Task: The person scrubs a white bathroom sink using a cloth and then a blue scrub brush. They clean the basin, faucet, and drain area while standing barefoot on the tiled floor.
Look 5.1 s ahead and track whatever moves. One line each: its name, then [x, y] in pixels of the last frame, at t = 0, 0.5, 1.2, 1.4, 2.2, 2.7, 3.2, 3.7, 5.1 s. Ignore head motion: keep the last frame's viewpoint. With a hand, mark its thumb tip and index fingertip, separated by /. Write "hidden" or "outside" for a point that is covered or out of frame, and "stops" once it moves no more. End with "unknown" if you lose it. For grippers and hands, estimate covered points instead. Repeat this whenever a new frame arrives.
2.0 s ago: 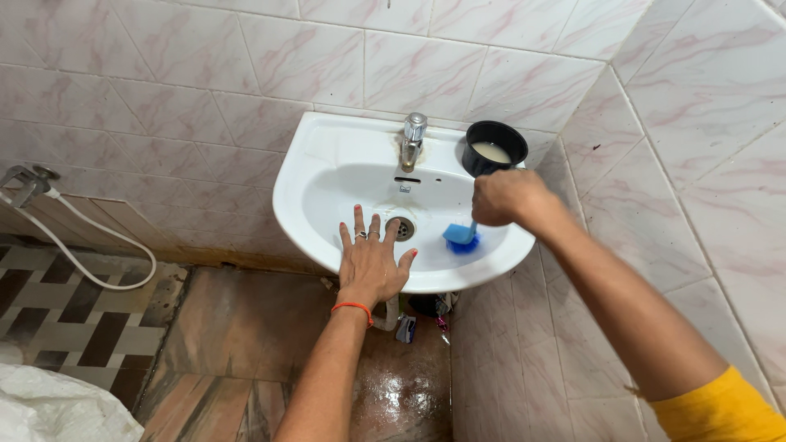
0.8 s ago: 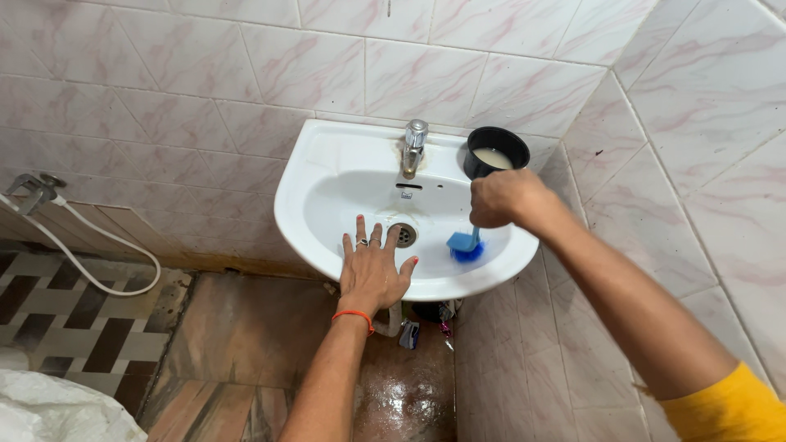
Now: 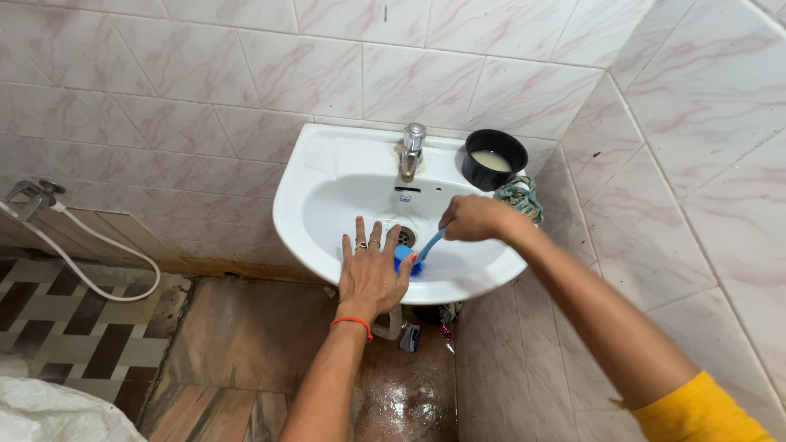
blue scrub brush: [425, 250] [430, 252] [463, 236] [467, 230] [450, 244] [433, 246] [445, 260] stops
green patterned cloth: [521, 196] [521, 196] [521, 196] [521, 196] [521, 196] [521, 196] [510, 200] [500, 198] [381, 130]
left hand: [412, 256]/[393, 224] [412, 260]/[392, 226] [410, 264]/[390, 227] [409, 264]/[390, 227] [425, 265]/[395, 228] [449, 279]/[438, 239] [452, 275]/[438, 242] [454, 277]/[437, 244] [455, 278]/[429, 245]
right hand: [447, 237]/[442, 229] [456, 231]/[450, 223] [479, 212]/[485, 211] [487, 214]/[491, 214] [481, 232]/[469, 228] [441, 261]/[446, 249] [503, 192]/[530, 178] [500, 211]/[506, 201] [422, 200]/[427, 197]

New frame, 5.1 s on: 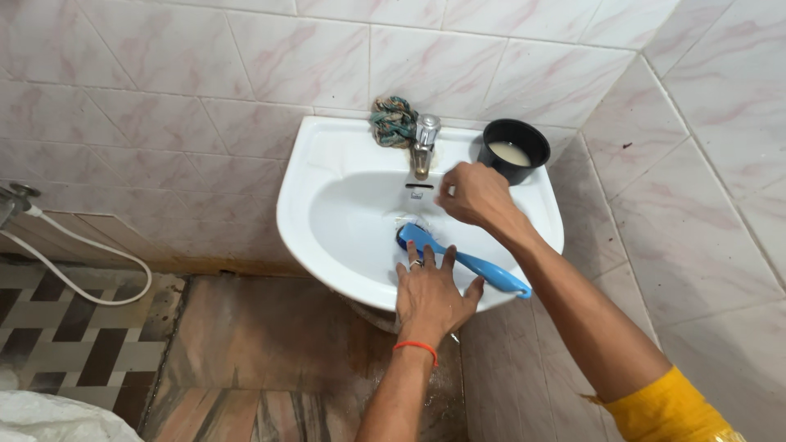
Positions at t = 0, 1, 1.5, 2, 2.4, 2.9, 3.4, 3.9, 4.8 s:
blue scrub brush: [462, 259] [462, 259] [462, 259] [462, 259] [467, 246] [540, 194] [544, 167] [541, 167] [489, 162]
black round bowl: [513, 151] [427, 113] [349, 140] stops
left hand: [479, 282]/[448, 247] [480, 284]/[448, 248] [482, 289]/[446, 247] [478, 282]/[443, 246] [476, 280]/[439, 240] [477, 279]/[441, 246] [485, 288]/[449, 244] [517, 280]/[512, 236] [522, 280]/[498, 236]
right hand: [440, 199]/[444, 195] [447, 136]/[444, 120] [364, 162]/[365, 156] [444, 210]/[451, 199] [489, 259]/[490, 251] [576, 209]/[579, 192] [571, 179]/[569, 168] [573, 166]/[569, 158] [527, 160]/[518, 151]

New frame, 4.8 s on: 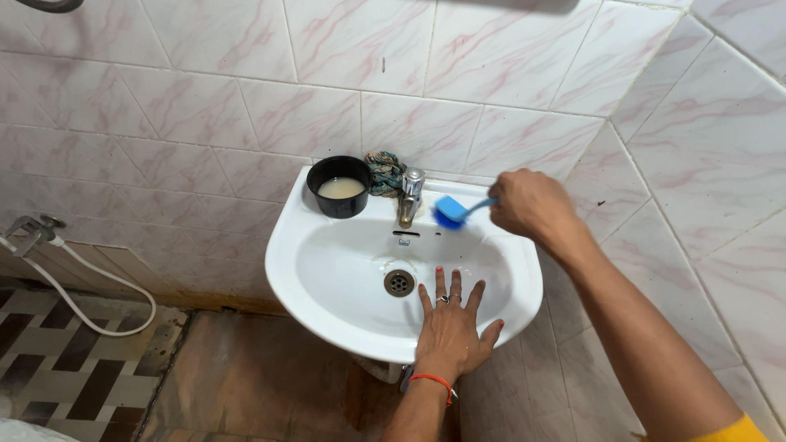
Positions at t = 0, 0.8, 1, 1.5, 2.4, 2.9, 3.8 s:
blue scrub brush: [469, 210] [482, 204] [507, 219] [517, 230] [534, 267] [523, 284] [506, 276]
left hand: [499, 325]/[478, 281] [500, 326]/[477, 281] [499, 325]/[477, 283] [497, 320]/[476, 275] [491, 322]/[473, 274] [471, 333]/[446, 280] [445, 311]/[410, 269]
right hand: [503, 210]/[496, 201] [515, 208]/[512, 199] [537, 206]/[537, 203] [551, 215]/[559, 217] [569, 265]/[575, 264] [557, 278]/[564, 278] [548, 290]/[541, 279]

